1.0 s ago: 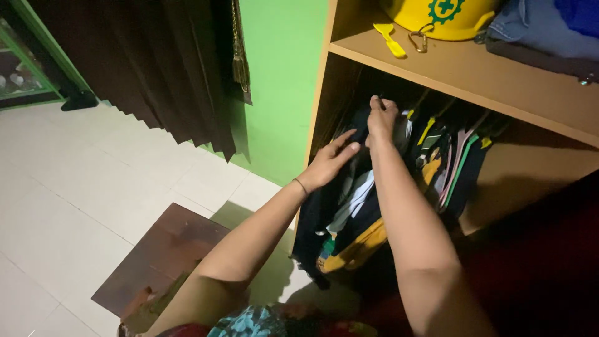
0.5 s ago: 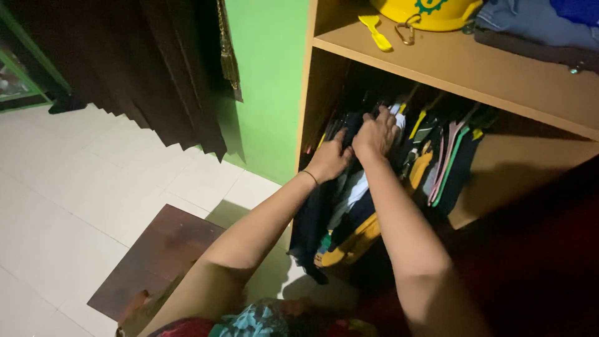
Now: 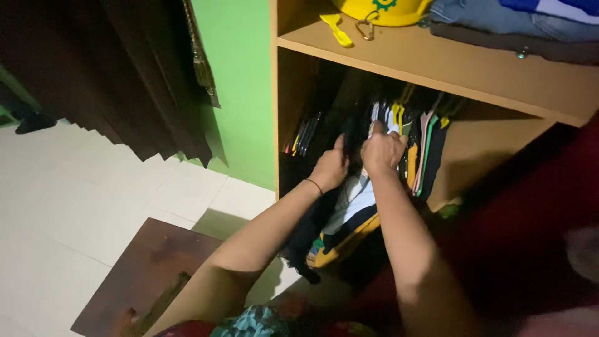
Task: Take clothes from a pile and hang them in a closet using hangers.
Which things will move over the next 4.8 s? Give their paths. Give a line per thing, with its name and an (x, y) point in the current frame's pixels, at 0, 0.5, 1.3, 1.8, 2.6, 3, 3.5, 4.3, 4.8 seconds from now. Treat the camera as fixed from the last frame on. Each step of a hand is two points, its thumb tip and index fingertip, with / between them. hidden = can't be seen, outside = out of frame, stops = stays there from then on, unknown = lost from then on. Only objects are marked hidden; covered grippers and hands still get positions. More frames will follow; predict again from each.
olive ribbed sweater: (164, 301) (164, 301) (164, 301) (164, 301) (152, 315) outside outside (132, 320) outside
black garment on a hanger: (323, 192) (348, 166) (355, 159) (339, 176) hidden hidden hidden hidden hidden
bunch of assorted clothes on hangers: (393, 173) (409, 163) (414, 157) (406, 159) hidden hidden hidden hidden hidden
left hand: (346, 158)/(341, 133) (379, 167)/(372, 135) (382, 169)/(375, 143) (323, 210)/(324, 192) (146, 306)/(142, 293) outside outside (136, 316)/(124, 323) (20, 324)/(0, 317)
right hand: (370, 141)/(376, 126) (394, 136)/(396, 122) (381, 128)/(389, 113) (356, 142)/(363, 125) (178, 237)/(175, 235) (132, 294)/(130, 292) (126, 306)/(125, 305) (145, 313)/(132, 305) (62, 292)/(50, 288)

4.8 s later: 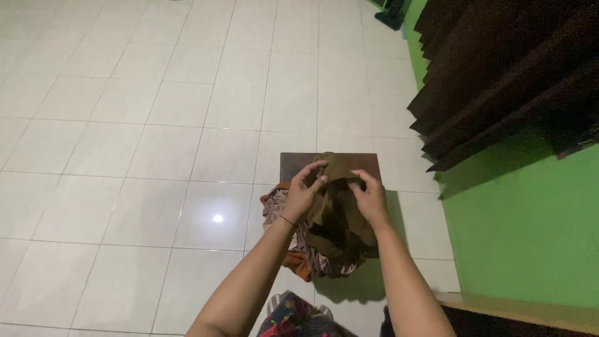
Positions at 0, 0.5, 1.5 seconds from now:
olive ribbed sweater: (336, 211) (353, 232) (360, 212)
left hand: (328, 179)/(325, 161) (345, 178)/(340, 173) (338, 145)/(359, 145)
right hand: (350, 184)/(348, 173) (373, 171)/(369, 171) (354, 225)/(354, 207)

